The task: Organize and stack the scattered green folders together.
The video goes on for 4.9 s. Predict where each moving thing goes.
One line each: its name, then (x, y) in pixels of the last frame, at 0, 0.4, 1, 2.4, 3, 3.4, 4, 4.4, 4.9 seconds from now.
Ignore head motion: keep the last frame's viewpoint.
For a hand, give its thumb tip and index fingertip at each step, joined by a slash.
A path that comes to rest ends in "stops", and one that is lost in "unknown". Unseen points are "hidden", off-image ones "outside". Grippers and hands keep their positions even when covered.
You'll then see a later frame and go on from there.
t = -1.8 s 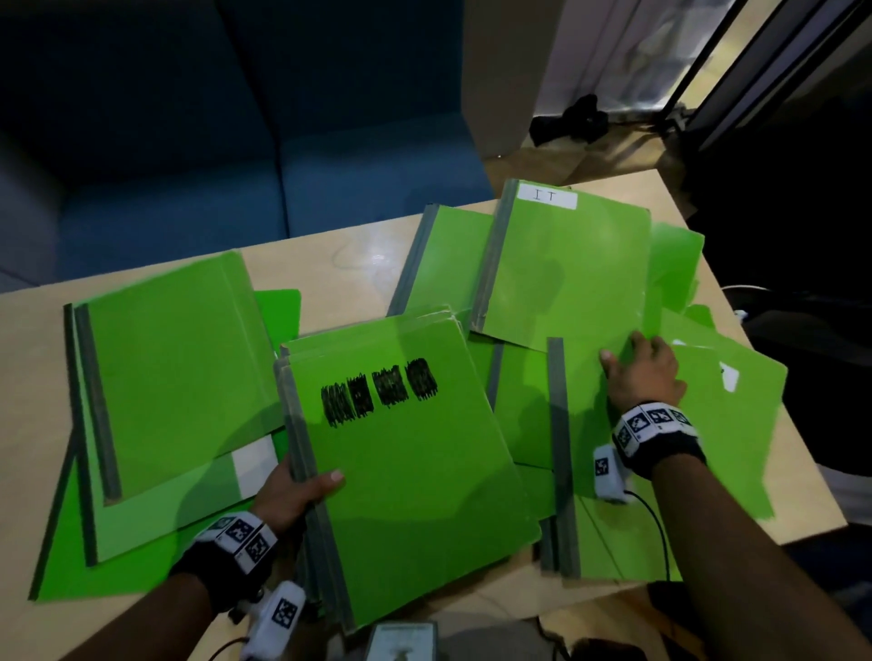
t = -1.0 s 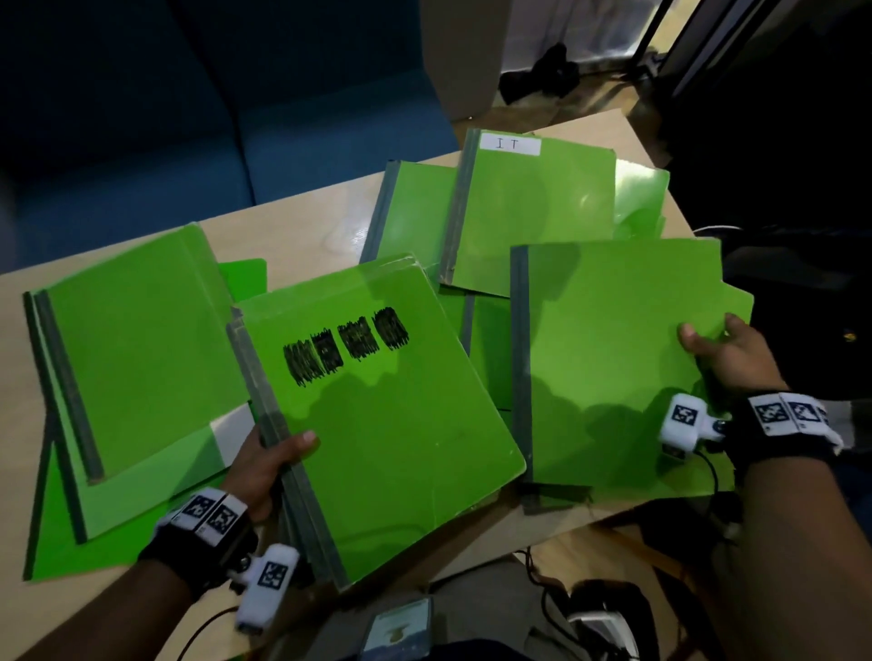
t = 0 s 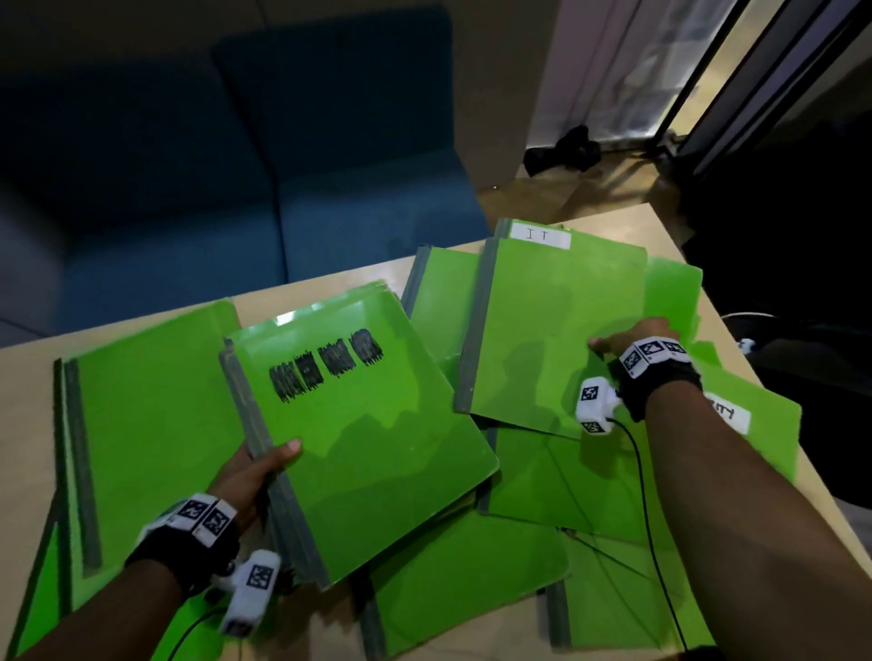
stack of green folders with black-scribbled cover: (357, 425) (363, 427) (317, 441) (366, 470) (423, 479) (424, 480) (399, 495) (418, 485) (412, 485)
green folder labelled IT: (552, 327) (548, 319) (430, 381) (367, 463) (425, 481) (426, 482) (384, 483) (385, 345) (377, 348)
green folder with small white speck: (572, 477) (572, 477) (572, 477) (605, 443) (705, 505) (721, 496) (525, 463) (416, 508) (406, 503)
green folder labelled SECURITY: (749, 436) (749, 436) (749, 436) (749, 436) (759, 398) (752, 373) hidden hidden hidden
left hand: (302, 437)/(279, 426) (304, 439)/(280, 427) (301, 438)/(279, 426) (296, 467)/(293, 475) (360, 471)/(348, 463) (361, 470)/(352, 458) (373, 470)/(357, 457) (335, 463)/(350, 459) (370, 474)/(352, 453)
right hand: (581, 342)/(648, 332) (604, 316)/(646, 301) (487, 354)/(513, 306) (635, 417)/(691, 414) (737, 493)/(797, 520) (768, 464)/(781, 471) (605, 369)/(625, 336) (494, 400)/(518, 374) (476, 406)/(503, 378)

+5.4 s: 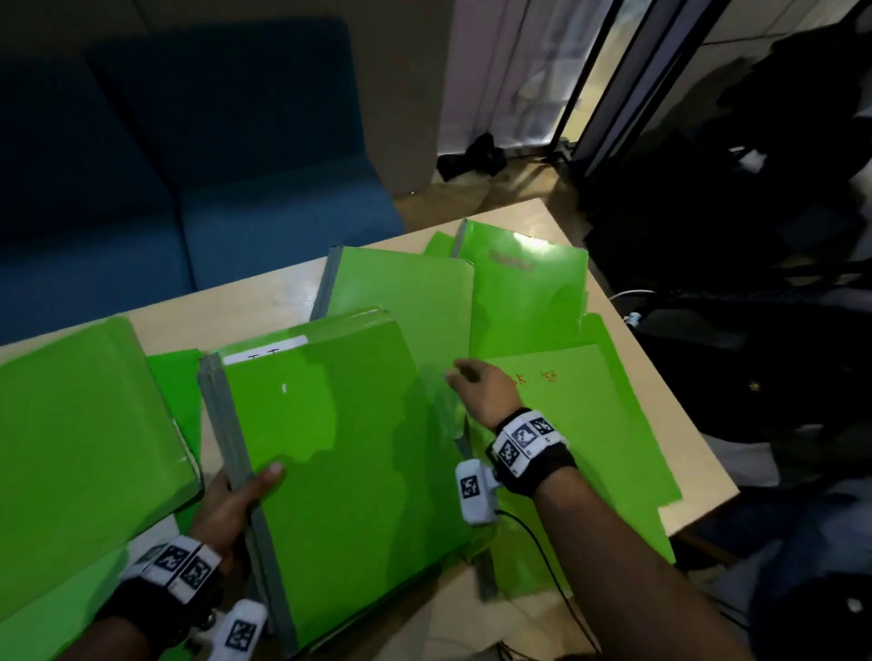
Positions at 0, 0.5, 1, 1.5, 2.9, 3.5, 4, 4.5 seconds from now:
stack of green folders with black-scribbled cover: (347, 470) (342, 476) (333, 475) (334, 472) (315, 528) (280, 536) (337, 473) (330, 477)
green folder labelled IT: (293, 341) (284, 344) (276, 344) (273, 344) (244, 356) hidden hidden hidden
green folder with small white speck: (352, 477) (345, 481) (336, 478) (338, 475) (325, 541) (283, 551) hidden hidden
green folder marked Task List: (579, 443) (554, 465) (611, 335) hidden (405, 327) (370, 394) (345, 457) (332, 473)
green folder with smudged label: (525, 293) (525, 293) (525, 293) (496, 313) hidden hidden hidden hidden
left hand: (280, 466)/(273, 457) (274, 464)/(263, 461) (260, 463)/(255, 464) (270, 464)/(248, 473) (257, 456)/(237, 445) (256, 459)/(247, 451) (245, 472)/(250, 462) (258, 478)/(243, 461)
right hand: (447, 374)/(457, 364) (582, 442)/(629, 431) (646, 324)/(651, 332) (537, 328)/(590, 327) (474, 313)/(494, 291) (421, 349)/(442, 316) (413, 410)/(435, 379) (410, 418)/(420, 394)

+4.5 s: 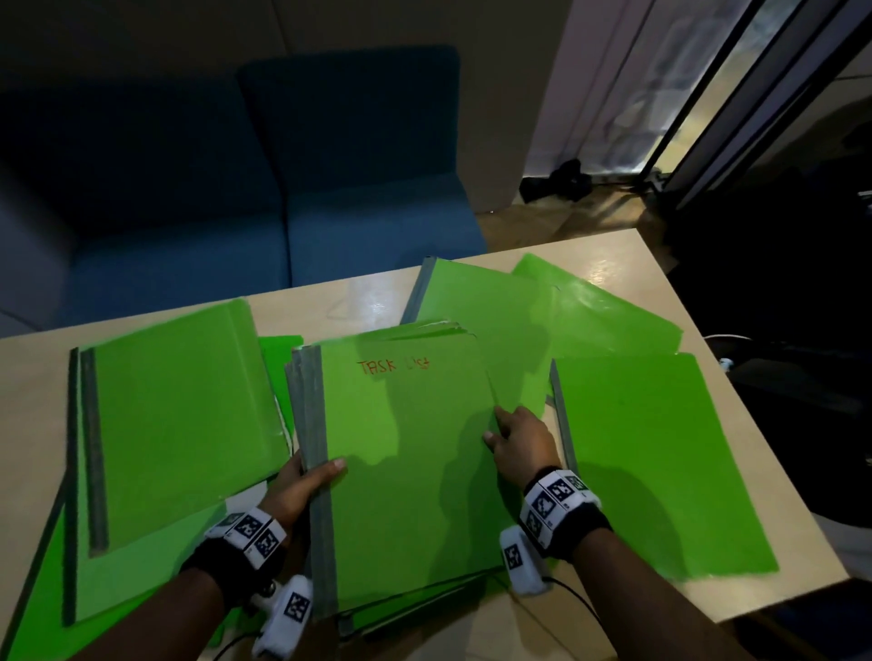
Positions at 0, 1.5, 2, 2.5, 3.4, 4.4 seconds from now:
stack of green folders with black-scribbled cover: (406, 474) (400, 478) (400, 479) (399, 475) (402, 478) (384, 469)
pale green folder with grey spine: (490, 320) (667, 464) (662, 487) (667, 395) (400, 477) (388, 469)
bright green folder with dark spine: (657, 463) (630, 576) hidden hidden hidden hidden
darker green folders with black spines: (531, 532) (531, 532) (531, 532) (531, 532) hidden (513, 479)
left hand: (344, 462)/(331, 444) (330, 467)/(317, 474) (332, 464)/(316, 462) (332, 466)/(315, 457) (333, 484)/(327, 458) (309, 486)/(309, 485)
right hand: (487, 430)/(497, 408) (741, 478)/(757, 454) (681, 495)/(712, 509) (744, 392)/(760, 367) (471, 426)/(480, 394) (498, 425)/(514, 422)

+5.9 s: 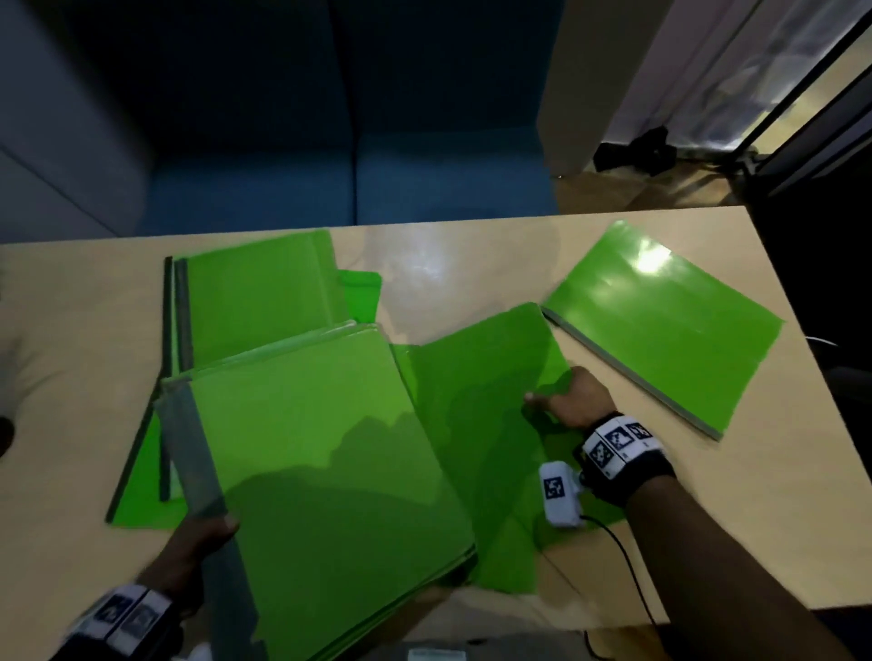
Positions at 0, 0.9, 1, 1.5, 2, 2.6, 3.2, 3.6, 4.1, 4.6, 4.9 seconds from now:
stack of green folders with black-scribbled cover: (320, 491) (365, 491) (389, 480) (448, 466) (459, 462) (468, 460) (404, 476) (202, 499) (160, 550) (155, 552) (157, 562)
pale green folder with grey spine: (324, 491) (369, 491) (393, 480) (378, 383) hidden hidden hidden hidden hidden hidden hidden
glossy green folder with grey spine: (664, 324) (664, 324) (664, 324) (664, 324) (664, 324) (611, 386) (622, 366) (401, 272) (259, 367) (280, 347) (264, 353)
darker green folders with black spines: (497, 429) (685, 276) (681, 288) (491, 436) (465, 449) (473, 451) (410, 469) (220, 495) (182, 545) (174, 546) (175, 556)
green folders with grey spines: (256, 293) (256, 293) (256, 293) (256, 293) (256, 293) (256, 293) (256, 293) (256, 293) (256, 293) (177, 256) (150, 250)
left hand: (239, 508)/(245, 520) (296, 501)/(285, 493) (325, 494)/(318, 481) (406, 463)/(390, 441) (402, 461)/(388, 437) (391, 463)/(385, 440) (332, 503)/(313, 474) (103, 563)/(99, 557) (55, 616)/(67, 587) (58, 615)/(59, 597) (61, 616)/(61, 600)
right hand: (518, 396)/(548, 392) (809, 258)/(805, 263) (782, 270)/(787, 283) (533, 396)/(562, 354) (542, 383)/(544, 349) (638, 386)/(694, 377) (668, 350)/(682, 344) (438, 257)/(456, 251) (273, 341)/(339, 339) (301, 330)/(345, 301) (286, 329)/(314, 300)

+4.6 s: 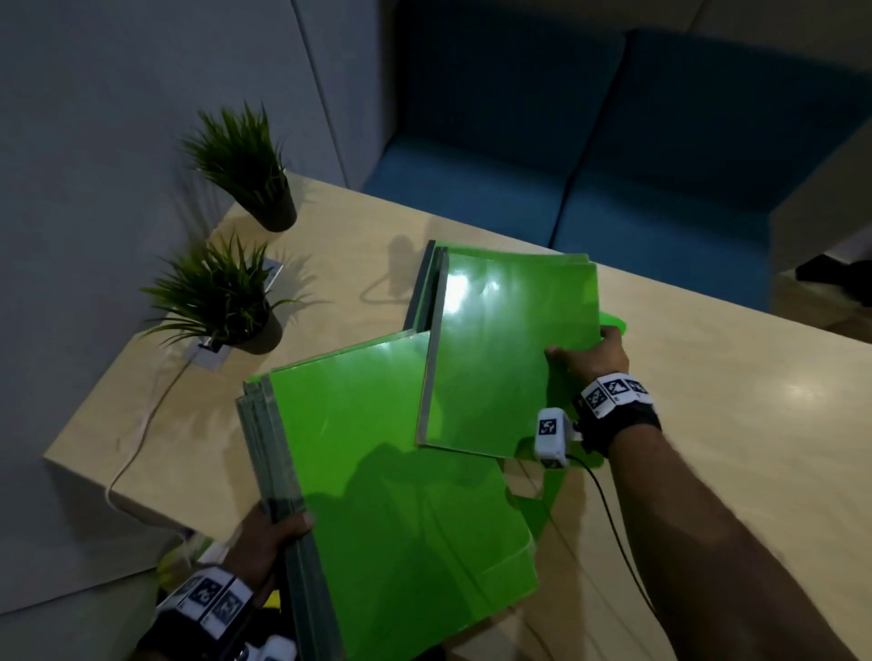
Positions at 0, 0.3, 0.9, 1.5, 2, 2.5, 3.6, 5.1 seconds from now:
stack of green folders with black-scribbled cover: (381, 497) (381, 507) (387, 504) (381, 513) (378, 520) (530, 503) (701, 496) (715, 514)
glossy green folder with grey spine: (511, 354) (506, 358) (651, 319) (392, 509) (380, 526) (544, 517) (718, 501) (734, 515)
green folders with grey spines: (515, 255) (519, 249) (529, 271) hidden hidden hidden hidden hidden
pale green folder with white patch: (725, 529) (725, 529) (725, 529) (725, 529) (725, 529) (725, 529) (501, 377) (553, 431)
vivid green folder with black spine: (613, 327) (613, 327) (613, 327) (613, 327) (613, 327) (613, 327) (613, 327) (489, 560)
left hand: (310, 517)/(303, 498) (312, 518)/(303, 502) (318, 524)/(304, 505) (310, 506)/(309, 489) (311, 525)/(302, 519) (442, 485)/(442, 452) (433, 414)/(390, 353) (461, 411)/(442, 387)
right hand: (550, 350)/(592, 338) (547, 346)/(577, 329) (703, 329)/(695, 300) (446, 458)/(485, 407) (451, 442)/(473, 405) (620, 504)/(591, 458) (790, 509)/(762, 490) (812, 541)/(772, 523)

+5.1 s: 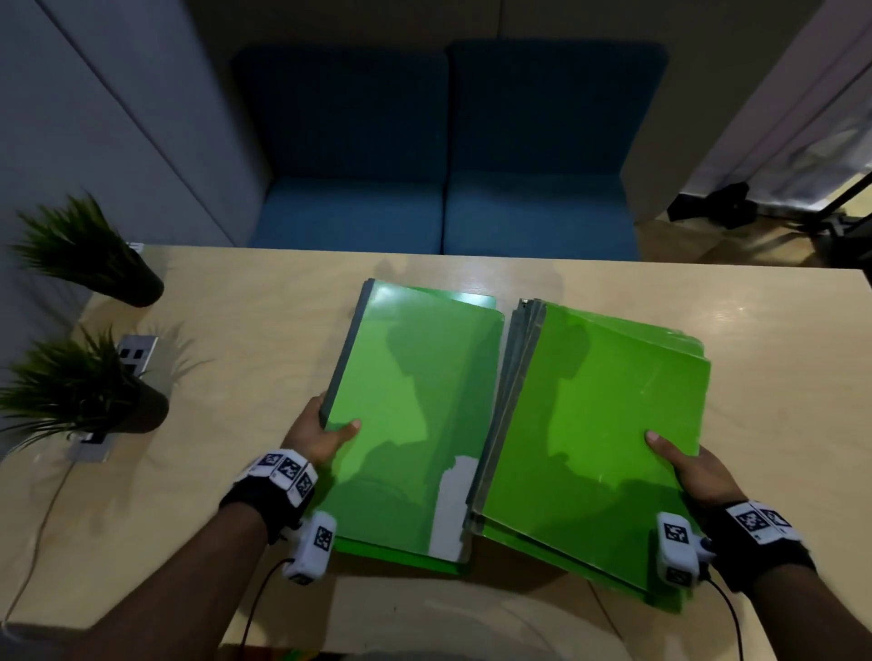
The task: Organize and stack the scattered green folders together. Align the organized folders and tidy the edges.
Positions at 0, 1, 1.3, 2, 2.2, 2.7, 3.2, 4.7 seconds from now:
stack of green folders with black-scribbled cover: (593, 447) (589, 448) (580, 471) (552, 383) (532, 378) (516, 414) (508, 453) (479, 467)
glossy green folder with grey spine: (599, 443) (592, 445) (586, 471) (559, 383) (539, 381) (522, 415) (510, 453) (490, 487)
pale green folder with white patch: (409, 420) (385, 395) (373, 391) (433, 308) (490, 214) (500, 257) (495, 308) (469, 340)
vivid green folder with black spine: (388, 556) (380, 537) (372, 526) hidden hidden hidden hidden hidden
left hand: (356, 427)/(337, 409) (330, 407)/(303, 353) (326, 403)/(308, 367) (422, 360)/(432, 335) (432, 365)/(439, 343) (455, 384)/(440, 372) (471, 447)/(445, 421) (588, 397)/(561, 363)
right hand: (650, 444)/(646, 439) (641, 434)/(640, 436) (636, 476)/(631, 462) (611, 372)/(610, 363) (593, 362)/(592, 356) (574, 393)/(584, 371) (559, 416)/(566, 397) (538, 452)/(559, 415)

